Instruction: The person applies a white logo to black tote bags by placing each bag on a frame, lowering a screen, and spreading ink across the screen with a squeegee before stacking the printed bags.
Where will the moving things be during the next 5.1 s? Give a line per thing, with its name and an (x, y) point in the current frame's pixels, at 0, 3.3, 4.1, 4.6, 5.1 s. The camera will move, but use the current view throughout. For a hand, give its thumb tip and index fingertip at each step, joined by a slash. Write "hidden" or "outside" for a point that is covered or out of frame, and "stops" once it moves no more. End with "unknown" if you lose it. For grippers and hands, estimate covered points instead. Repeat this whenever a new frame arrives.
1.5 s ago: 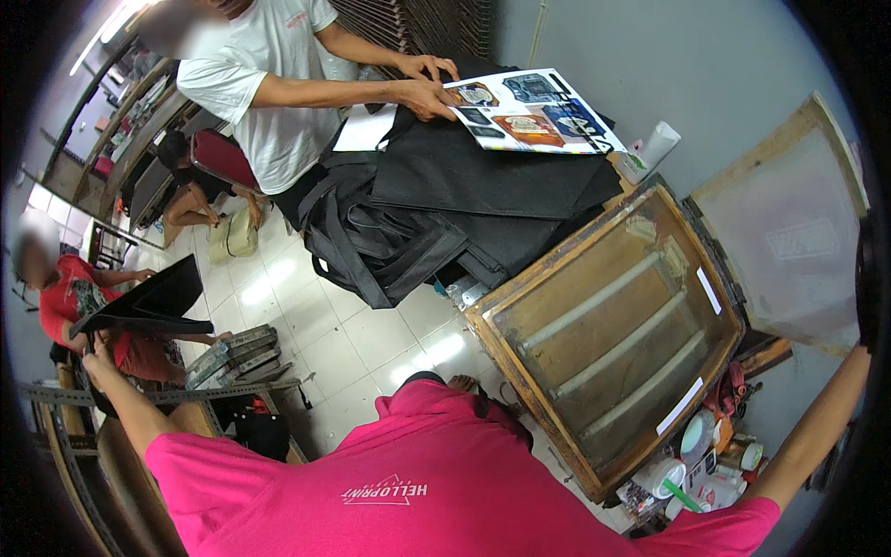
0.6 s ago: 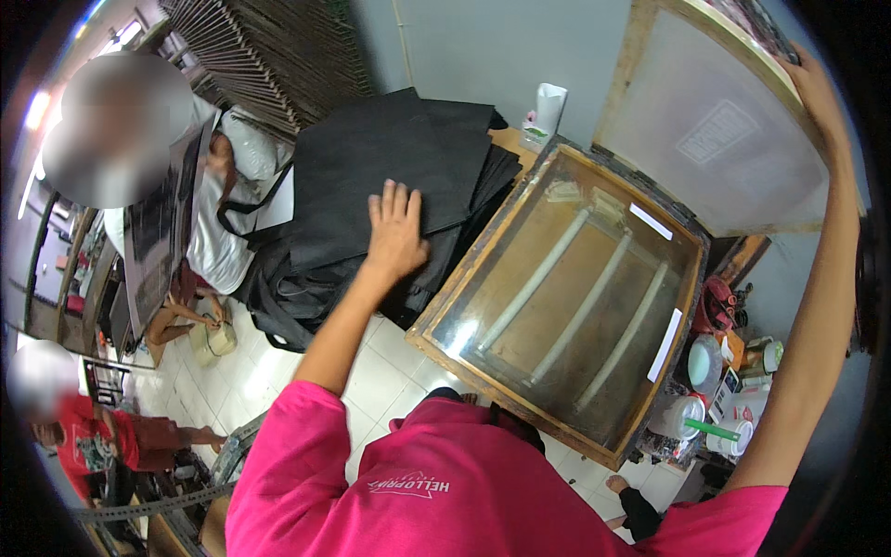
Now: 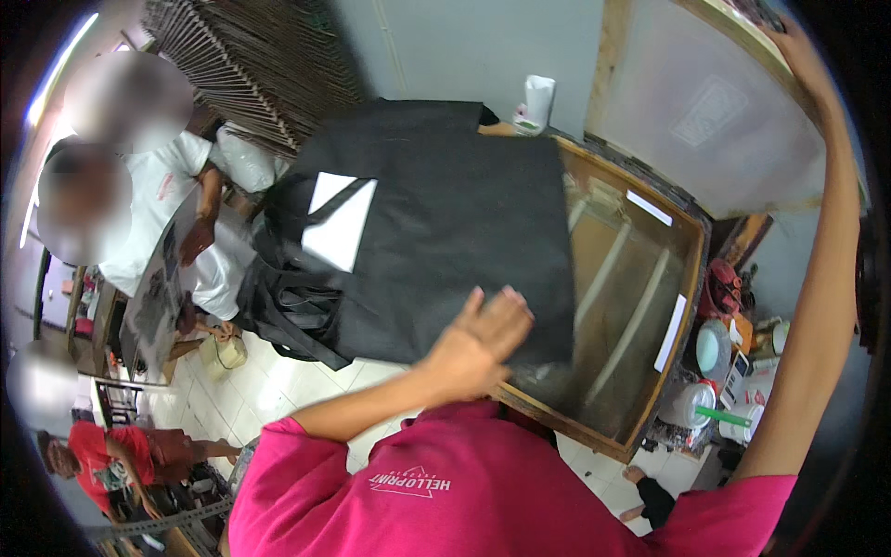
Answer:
red-edged printing screen: (713, 109) hidden hidden (630, 277) (616, 272)
ink-stained squeegee: (759, 14) hidden hidden (620, 301) (580, 356)
black tote bag: (457, 248) (595, 298) (590, 295) (566, 378) (566, 378)
white insert sheet: (337, 220) (486, 215) (481, 215) (502, 210) (502, 210)
left hand: (502, 360)/(528, 317) (651, 330)/(671, 289) (653, 353)/(669, 287) (536, 342)/(544, 354) (521, 364)/(529, 367)

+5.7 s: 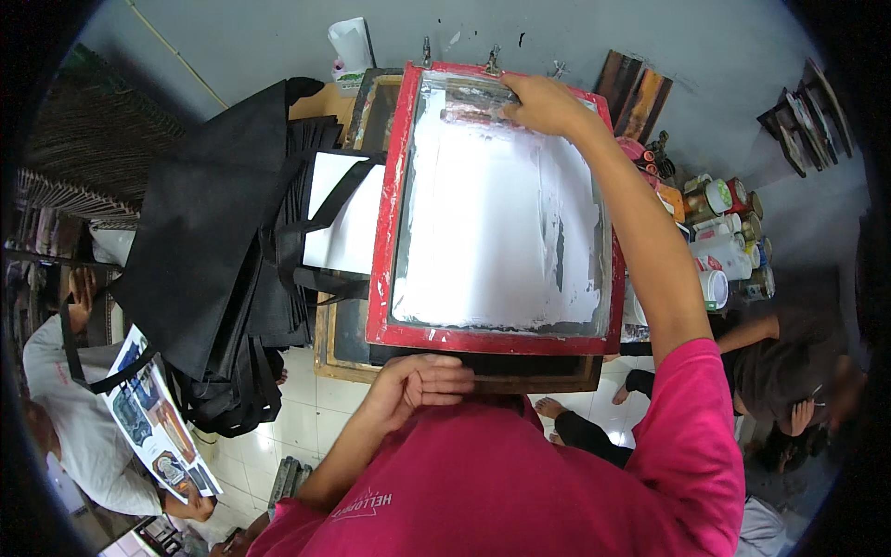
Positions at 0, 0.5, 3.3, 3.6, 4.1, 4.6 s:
red-edged printing screen: (498, 206) (499, 210) outside stops
ink-stained squeegee: (484, 100) (474, 129) hidden hidden hidden hidden
black tote bag: (501, 365) (501, 365) (472, 267) (470, 268) (475, 257) (473, 261)
left hand: (435, 354)/(457, 353) (460, 136)/(454, 120) (267, 233)/(290, 219) (257, 243)/(271, 234) (332, 219)/(300, 219) (328, 201)/(333, 186)
right hand: (504, 112)/(507, 94) (496, 144)/(510, 128) unknown

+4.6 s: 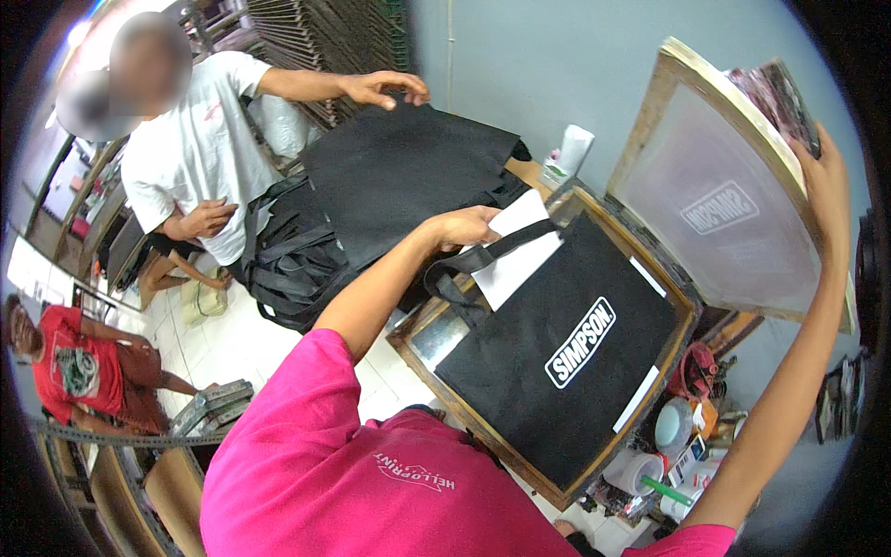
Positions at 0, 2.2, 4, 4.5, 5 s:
red-edged printing screen: (724, 198) (732, 196) hidden hidden (698, 254)
ink-stained squeegee: (777, 100) (795, 101) hidden hidden hidden
black tote bag: (564, 348) (314, 220) hidden hidden hidden
black tote bag: (397, 174) (397, 174) (550, 355) (555, 351) (524, 416)
white insert sheet: (515, 248) (180, 293) hidden hidden hidden
left hand: (499, 238)/(506, 233) (372, 172)/(354, 137) (642, 357)/(652, 301) (646, 356)/(653, 297) (655, 274)/(660, 259)

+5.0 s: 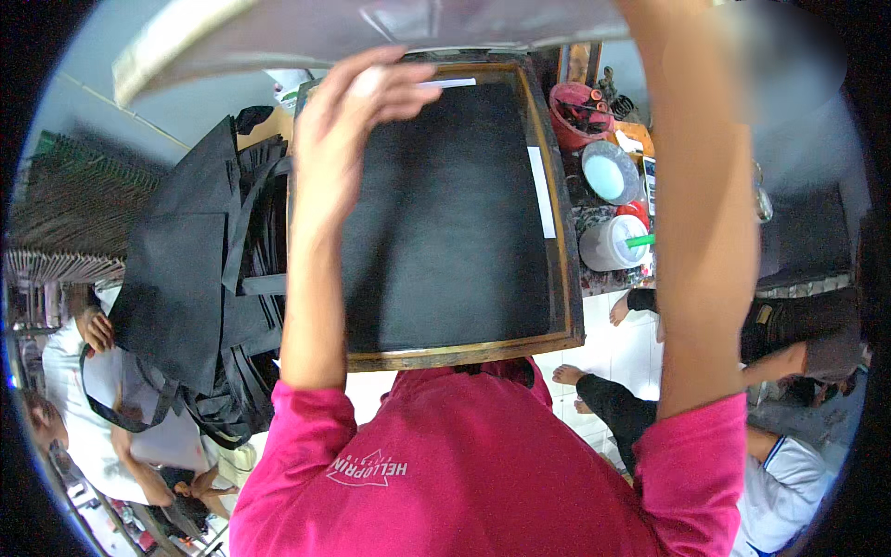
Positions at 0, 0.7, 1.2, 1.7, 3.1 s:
red-edged printing screen: (390, 25) (428, 186) (434, 182) (430, 181) (421, 191)
ink-stained squeegee: hidden (453, 268) (410, 126) (398, 104) (416, 299)
left hand: (375, 95)/(392, 69) (402, 331)/(418, 327) (396, 334)/(416, 326) (385, 120)/(374, 97) (377, 332)/(281, 282)
right hand: outside (482, 275)/(483, 256) (440, 129)/(437, 113) (420, 117)/(433, 94) (468, 309)/(446, 281)

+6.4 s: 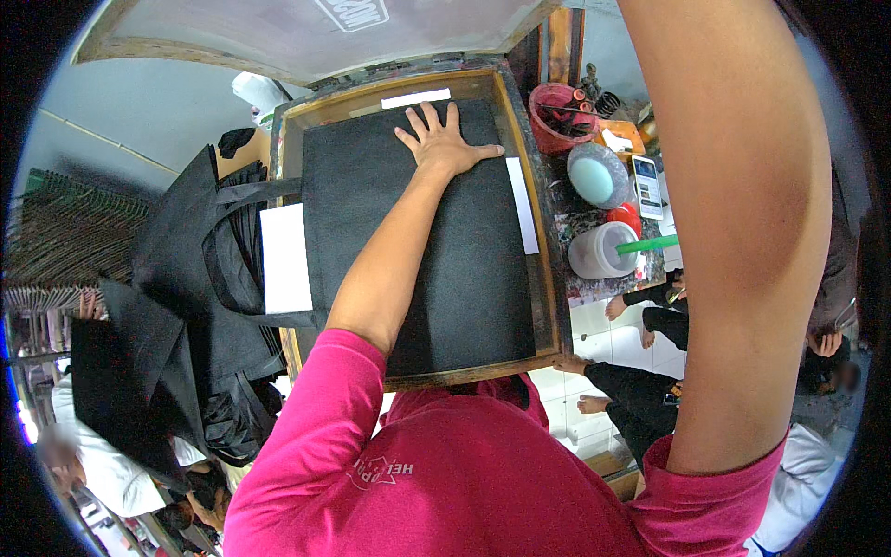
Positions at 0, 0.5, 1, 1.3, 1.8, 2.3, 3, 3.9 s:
ink-stained squeegee: hidden hidden hidden (386, 270) (393, 324) (374, 129) (372, 116) (397, 283)
black tote bag: (418, 240) (419, 235) (393, 369) stops
left hand: (501, 155)/(450, 105) (501, 154)/(450, 102) (409, 113)/(396, 81) (375, 350)/(395, 355) (396, 358)/(411, 350) (389, 359)/(409, 352) (356, 128)/(347, 116) (381, 299)/(370, 280)

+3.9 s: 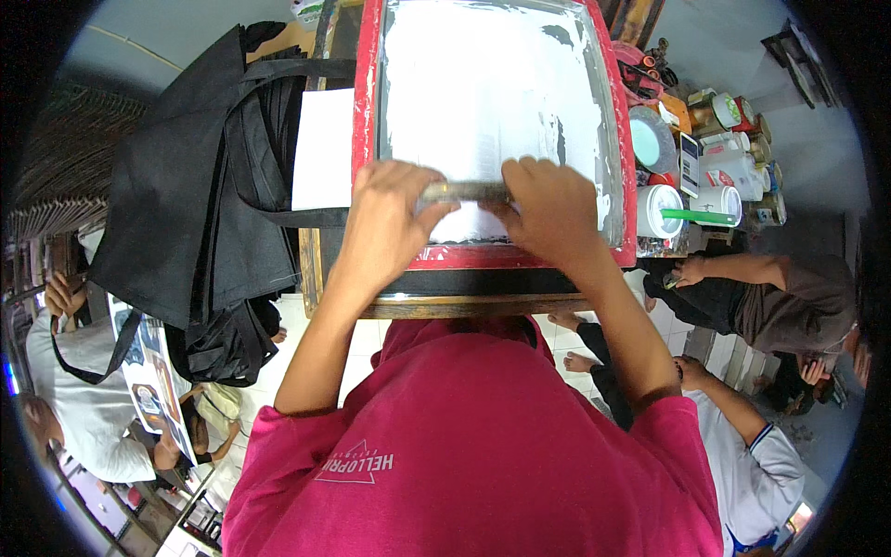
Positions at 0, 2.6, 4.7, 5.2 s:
red-edged printing screen: (493, 118) outside hidden hidden
black tote bag: (459, 281) (168, 251) hidden hidden
white insert sheet: (323, 150) (111, 343) hidden hidden
left hand: (448, 207)/(436, 184) (205, 124)/(178, 98) outside outside

